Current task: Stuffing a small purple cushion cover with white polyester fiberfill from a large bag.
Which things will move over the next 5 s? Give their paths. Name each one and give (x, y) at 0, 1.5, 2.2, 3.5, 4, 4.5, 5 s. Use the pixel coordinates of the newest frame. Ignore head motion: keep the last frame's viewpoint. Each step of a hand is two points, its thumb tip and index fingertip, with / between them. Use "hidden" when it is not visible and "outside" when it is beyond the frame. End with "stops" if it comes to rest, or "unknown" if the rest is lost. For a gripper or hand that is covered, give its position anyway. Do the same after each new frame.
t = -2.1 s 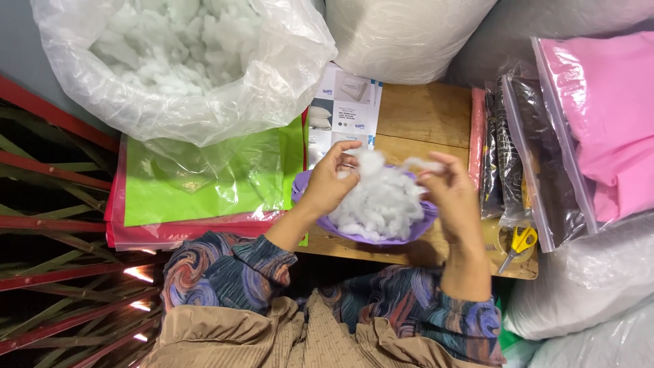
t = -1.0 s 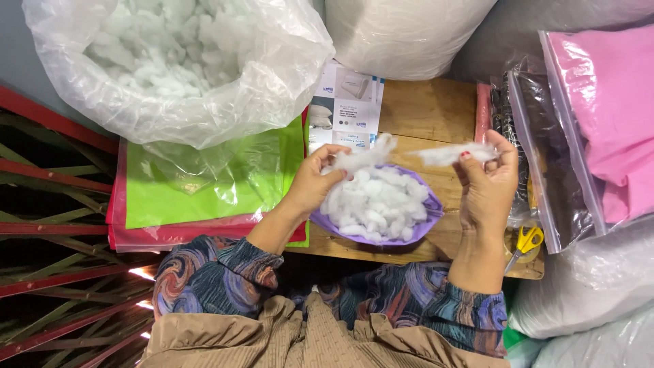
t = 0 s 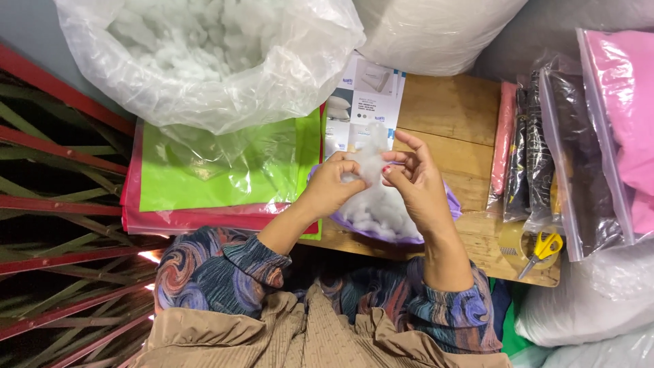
tuft of white fiberfill: (372, 158) (388, 163) (383, 171) (388, 190) (388, 188) (390, 182) (403, 172)
left hand: (368, 184)/(364, 179) (354, 162)/(356, 155) (360, 192)/(364, 184) (364, 188)/(363, 191) (363, 194)/(365, 180) (371, 193)/(381, 181) (366, 177)/(369, 158)
right hand: (382, 172)/(395, 136) (440, 159)/(445, 139) (421, 195)/(421, 177) (400, 214)/(398, 195) (416, 214)/(415, 187) (400, 183)/(403, 166) (458, 166)/(463, 158)

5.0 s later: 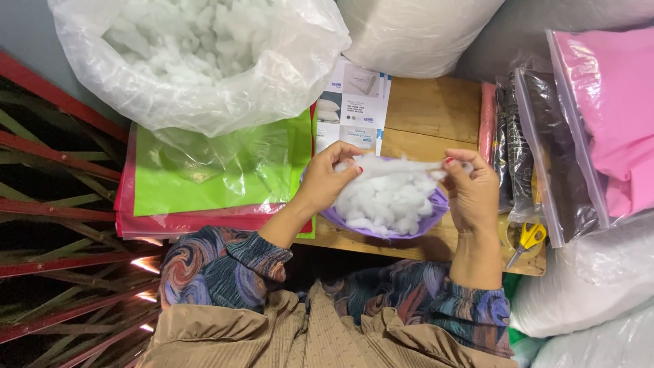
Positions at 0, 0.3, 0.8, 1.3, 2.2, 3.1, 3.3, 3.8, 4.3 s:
tuft of white fiberfill: (393, 168) (390, 173) (390, 178) (402, 167) (384, 175) (379, 186) hidden hidden hidden
left hand: (358, 173)/(361, 155) (365, 176)/(368, 156) (371, 183)/(373, 168) (360, 173)/(360, 158) (359, 176)/(365, 159) (371, 210)/(373, 188) (364, 215)/(367, 185) (379, 201)/(368, 181) (366, 219)/(369, 182)
right hand: (446, 159)/(449, 151) (414, 173)/(422, 150) (406, 175)/(409, 171) (478, 155)/(479, 154) (397, 180)/(399, 164) (391, 223)/(385, 192) (391, 225)/(385, 196) (409, 212)/(404, 183) (372, 202)/(375, 178)

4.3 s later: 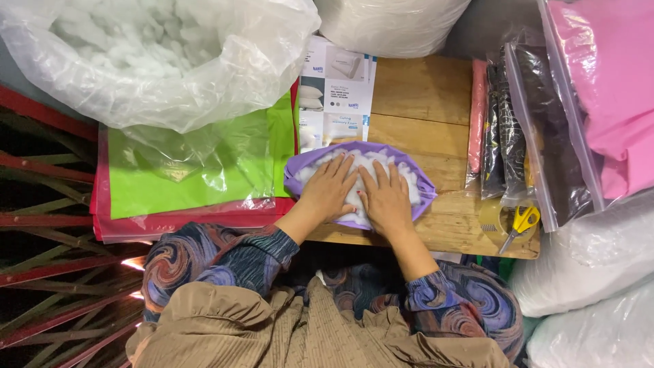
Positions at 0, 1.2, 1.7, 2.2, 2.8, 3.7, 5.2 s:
left hand: (354, 209)/(356, 170) (335, 198)/(348, 168) (366, 200)/(359, 166) (356, 200)/(353, 164) (357, 199)/(353, 167) (353, 200)/(349, 168) (336, 173)/(335, 142)
right hand: (360, 191)/(362, 166) (373, 210)/(364, 174) (374, 205)/(371, 170) (361, 183)/(361, 162) (369, 186)/(377, 161) (363, 190)/(373, 163) (338, 164)/(333, 132)

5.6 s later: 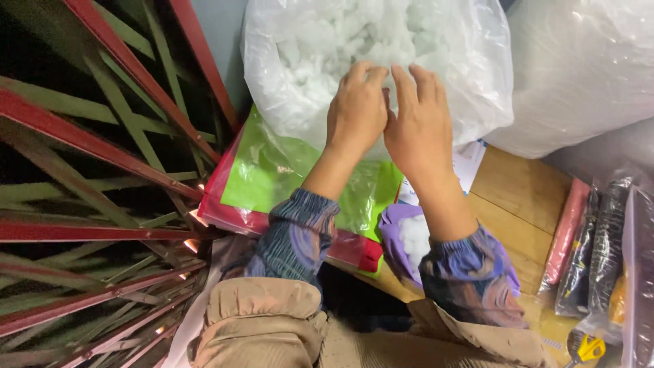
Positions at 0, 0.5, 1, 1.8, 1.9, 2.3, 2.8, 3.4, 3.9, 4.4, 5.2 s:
tuft of white fiberfill: hidden (382, 64) (400, 46) (403, 88) (418, 113) (470, 232) (484, 248) (476, 240) (483, 239) (480, 241) (508, 234)
left hand: (382, 95)/(386, 75) (375, 76)/(385, 65) (384, 60)/(384, 37) (384, 65)/(389, 63) (401, 76)/(407, 68) (468, 248)/(480, 209) (463, 247)/(471, 235) (480, 250)/(480, 221) (469, 239)/(466, 228) (470, 242)/(468, 232) (456, 216)/(452, 207)
right hand: (392, 100)/(399, 69) (396, 77)/(393, 72) (413, 45)/(411, 30) (419, 80)/(406, 78) (425, 111)/(418, 110) (475, 237)/(477, 226) (532, 257)/(504, 231) (478, 243)/(485, 233) (502, 243)/(511, 234) (492, 241)/(493, 241) (576, 253)/(574, 257)

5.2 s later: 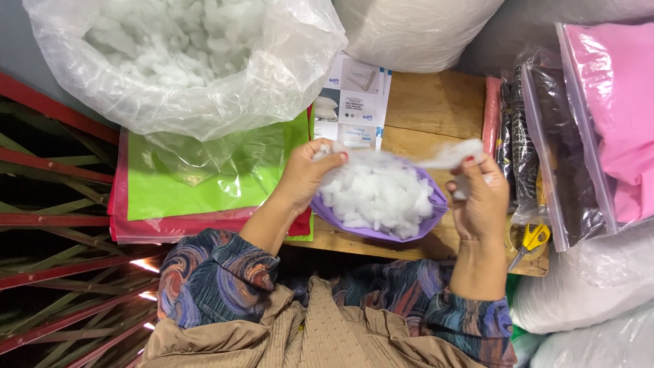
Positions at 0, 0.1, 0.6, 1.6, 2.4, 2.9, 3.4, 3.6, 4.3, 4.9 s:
tuft of white fiberfill: (399, 159) (403, 157) (396, 185) (382, 183) (375, 187) (375, 187) (377, 185) (376, 190) (394, 187) (387, 190)
left hand: (347, 159)/(344, 151) (339, 153)/(336, 146) (367, 188)/(370, 175) (353, 184)/(362, 174) (351, 189)/(354, 192) (348, 200)/(353, 176) (369, 186)/(376, 160) (363, 201)/(378, 159) (370, 194)/(376, 159) (376, 197)/(380, 168)
right hand: (464, 156)/(466, 160) (478, 156)/(479, 161) (424, 193)/(431, 186) (402, 200)/(401, 189) (401, 198)/(401, 176) (376, 225)/(384, 185) (396, 200)/(396, 172) (380, 207)/(390, 176) (429, 186)/(431, 185) (399, 200)/(403, 197)

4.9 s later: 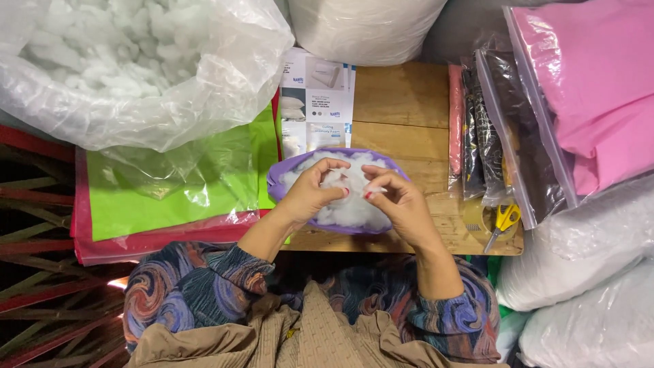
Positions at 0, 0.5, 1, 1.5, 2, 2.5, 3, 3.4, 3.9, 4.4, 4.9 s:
tuft of white fiberfill: (356, 185) (360, 184) (361, 188) (359, 183) (358, 183) (364, 173) (354, 176) (334, 178) hidden hidden hidden
left hand: (346, 193)/(348, 164) (340, 195)/(334, 154) (340, 195)/(335, 162) (345, 201)/(346, 164) (352, 194)/(350, 161) (342, 181)/(345, 167) (325, 172)/(330, 163) (321, 200)/(321, 189) (318, 195)/(319, 187) (279, 178)/(283, 168) (287, 177)/(293, 167)
right hand: (367, 194)/(370, 190) (401, 178)/(404, 169) (391, 194)/(397, 190) (382, 185)/(382, 172) (363, 189)/(363, 180) (377, 176)/(383, 166) (383, 174)/(380, 161) (338, 201)/(333, 179) (343, 209)/(334, 181) (315, 210)/(303, 174) (307, 202)/(295, 180)

